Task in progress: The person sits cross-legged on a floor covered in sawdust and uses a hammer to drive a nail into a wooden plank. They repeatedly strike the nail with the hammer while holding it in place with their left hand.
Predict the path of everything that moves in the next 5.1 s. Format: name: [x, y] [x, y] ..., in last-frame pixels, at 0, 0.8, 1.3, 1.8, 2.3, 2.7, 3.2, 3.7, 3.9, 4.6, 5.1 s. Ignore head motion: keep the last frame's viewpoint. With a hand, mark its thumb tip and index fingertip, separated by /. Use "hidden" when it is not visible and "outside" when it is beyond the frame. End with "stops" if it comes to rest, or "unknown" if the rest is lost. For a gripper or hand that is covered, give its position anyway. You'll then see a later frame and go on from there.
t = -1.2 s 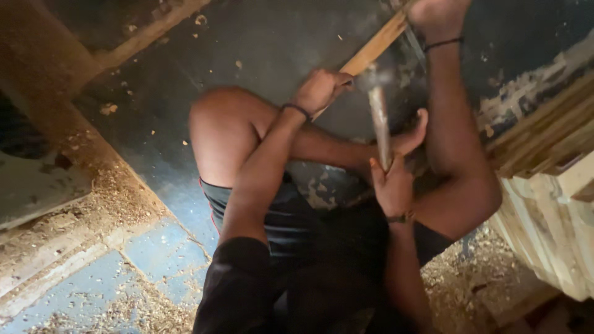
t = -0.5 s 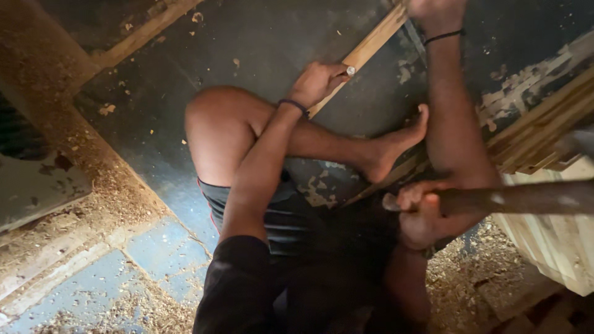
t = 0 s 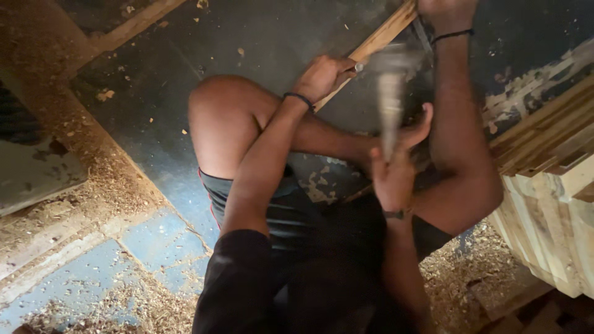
wooden-handled hammer: [390, 104] [481, 156] [482, 153] [434, 125] [545, 211] [391, 105] [433, 136] [545, 203] [451, 137] [445, 139] [525, 189]
right hand: [381, 148]/[397, 145] [417, 187]/[422, 179] [420, 155]/[422, 152] [394, 166]/[400, 162] [491, 203]/[502, 183] [387, 154]/[399, 151] [393, 174]/[397, 172] [481, 189]/[481, 175] [403, 162]/[416, 153] [399, 174]/[403, 173] [445, 176]/[448, 169]

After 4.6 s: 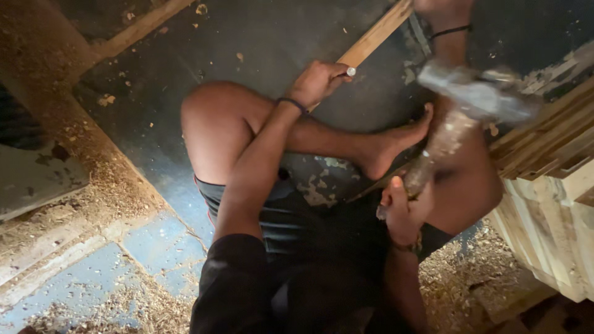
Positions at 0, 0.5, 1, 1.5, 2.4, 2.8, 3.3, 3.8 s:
wooden-handled hammer: [444, 144] [525, 197] [391, 133] [367, 154] [367, 212] [368, 219] [371, 222] [364, 211]
large nail-like metal chisel: [344, 73] [349, 75] [333, 59] [330, 53] [327, 69] [313, 87] [306, 80] [317, 102]
narrow wooden plank: [362, 49] [362, 49] [362, 49] [362, 49] [362, 49] [348, 55] [332, 63] [331, 93]
left hand: [347, 79]/[350, 73] [351, 79]/[353, 73] [340, 67]/[340, 59] [333, 62]/[328, 58] [332, 88]/[323, 70] [319, 90]/[305, 82] [310, 96]/[297, 82] [311, 116]/[310, 96]
right hand: [398, 179]/[402, 179] [443, 183]/[447, 176] [374, 168]/[376, 172] [352, 175]/[355, 180] [349, 234]/[351, 236] [352, 242]/[351, 243] [356, 249]/[354, 248] [353, 234]/[350, 232]

